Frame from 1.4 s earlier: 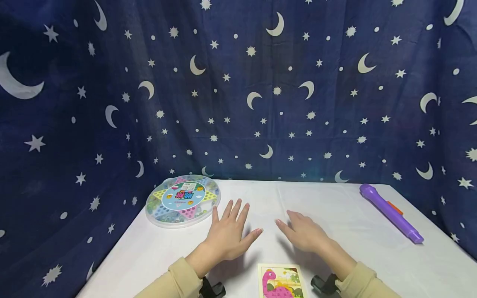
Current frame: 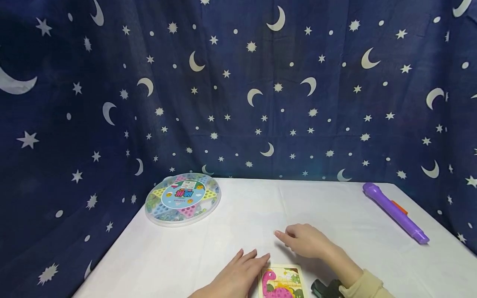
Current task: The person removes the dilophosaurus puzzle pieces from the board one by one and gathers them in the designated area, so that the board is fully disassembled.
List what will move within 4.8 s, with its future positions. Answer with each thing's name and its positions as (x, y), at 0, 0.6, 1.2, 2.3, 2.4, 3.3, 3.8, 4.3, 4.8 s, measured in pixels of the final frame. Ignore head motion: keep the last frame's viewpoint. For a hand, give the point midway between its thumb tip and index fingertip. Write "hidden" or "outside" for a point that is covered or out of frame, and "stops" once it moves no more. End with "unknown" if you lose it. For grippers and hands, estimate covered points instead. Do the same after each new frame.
wooden dinosaur puzzle board: (282, 285) (281, 283) (279, 276) (273, 261) stops
pink dinosaur head puzzle piece: (269, 275) (267, 269) (265, 263) (261, 249) stops
cream puzzle piece with pink patch: (280, 273) (278, 268) (276, 262) (267, 247) stops
green foliage puzzle piece: (292, 274) (290, 268) (287, 261) (278, 248) stops
right hand: (285, 242) (281, 244) (275, 244) (274, 240) (271, 242) (265, 251) (264, 251) (267, 248) (266, 246)

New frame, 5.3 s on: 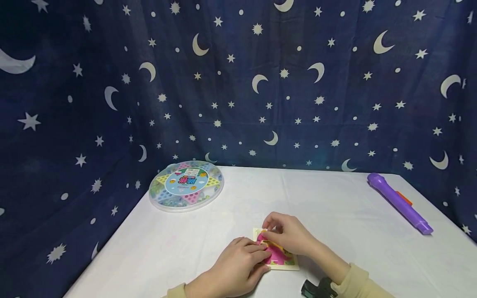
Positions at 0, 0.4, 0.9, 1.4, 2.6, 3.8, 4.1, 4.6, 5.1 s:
pink dinosaur head puzzle piece: (262, 235) (268, 227) (273, 223) (278, 221) (286, 218) (285, 218) hidden hidden hidden
right hand: (265, 234) (270, 224) (275, 220) (280, 216) (287, 217) (286, 219) (283, 220) (279, 223) (272, 227)

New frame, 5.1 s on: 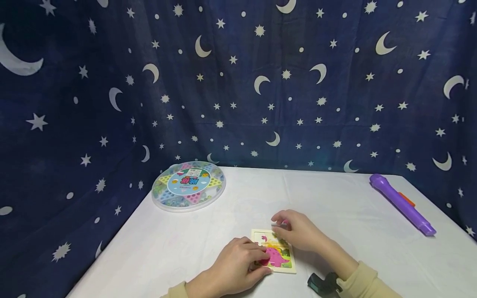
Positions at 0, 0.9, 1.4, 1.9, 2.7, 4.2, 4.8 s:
right hand: (274, 228) (269, 234) (269, 235) (267, 239) (272, 243) (271, 239) (273, 233)

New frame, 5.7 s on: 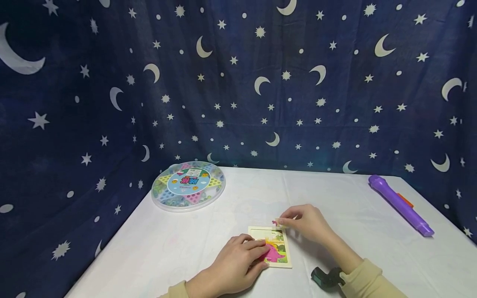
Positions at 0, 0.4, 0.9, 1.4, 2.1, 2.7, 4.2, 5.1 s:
cream puzzle piece with pink patch: (279, 223) (282, 217) (287, 211) (291, 209) (297, 210) (302, 217) (300, 221) (300, 221)
right hand: (280, 223) (283, 216) (291, 211) (294, 206) (302, 206) (309, 213) (306, 220) (302, 216)

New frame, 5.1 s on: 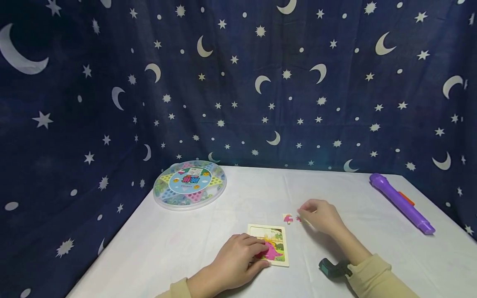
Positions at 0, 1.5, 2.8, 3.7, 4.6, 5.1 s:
right hand: (303, 214) (290, 218) (285, 221) (274, 233) stops

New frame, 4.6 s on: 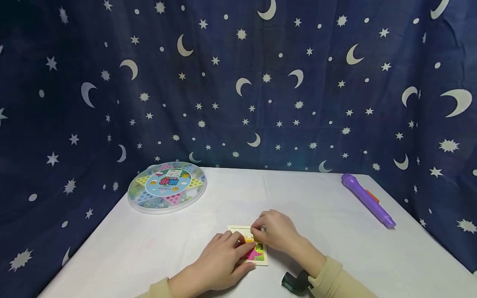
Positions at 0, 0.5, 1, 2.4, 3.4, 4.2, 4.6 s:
green foliage puzzle piece: (256, 234) (256, 232) (266, 222) (287, 213) (297, 217) stops
left hand: (257, 258) (257, 257) (253, 256) (244, 258) stops
right hand: (253, 233) (257, 233) (269, 221) (288, 210) (299, 213) (299, 214) (297, 207)

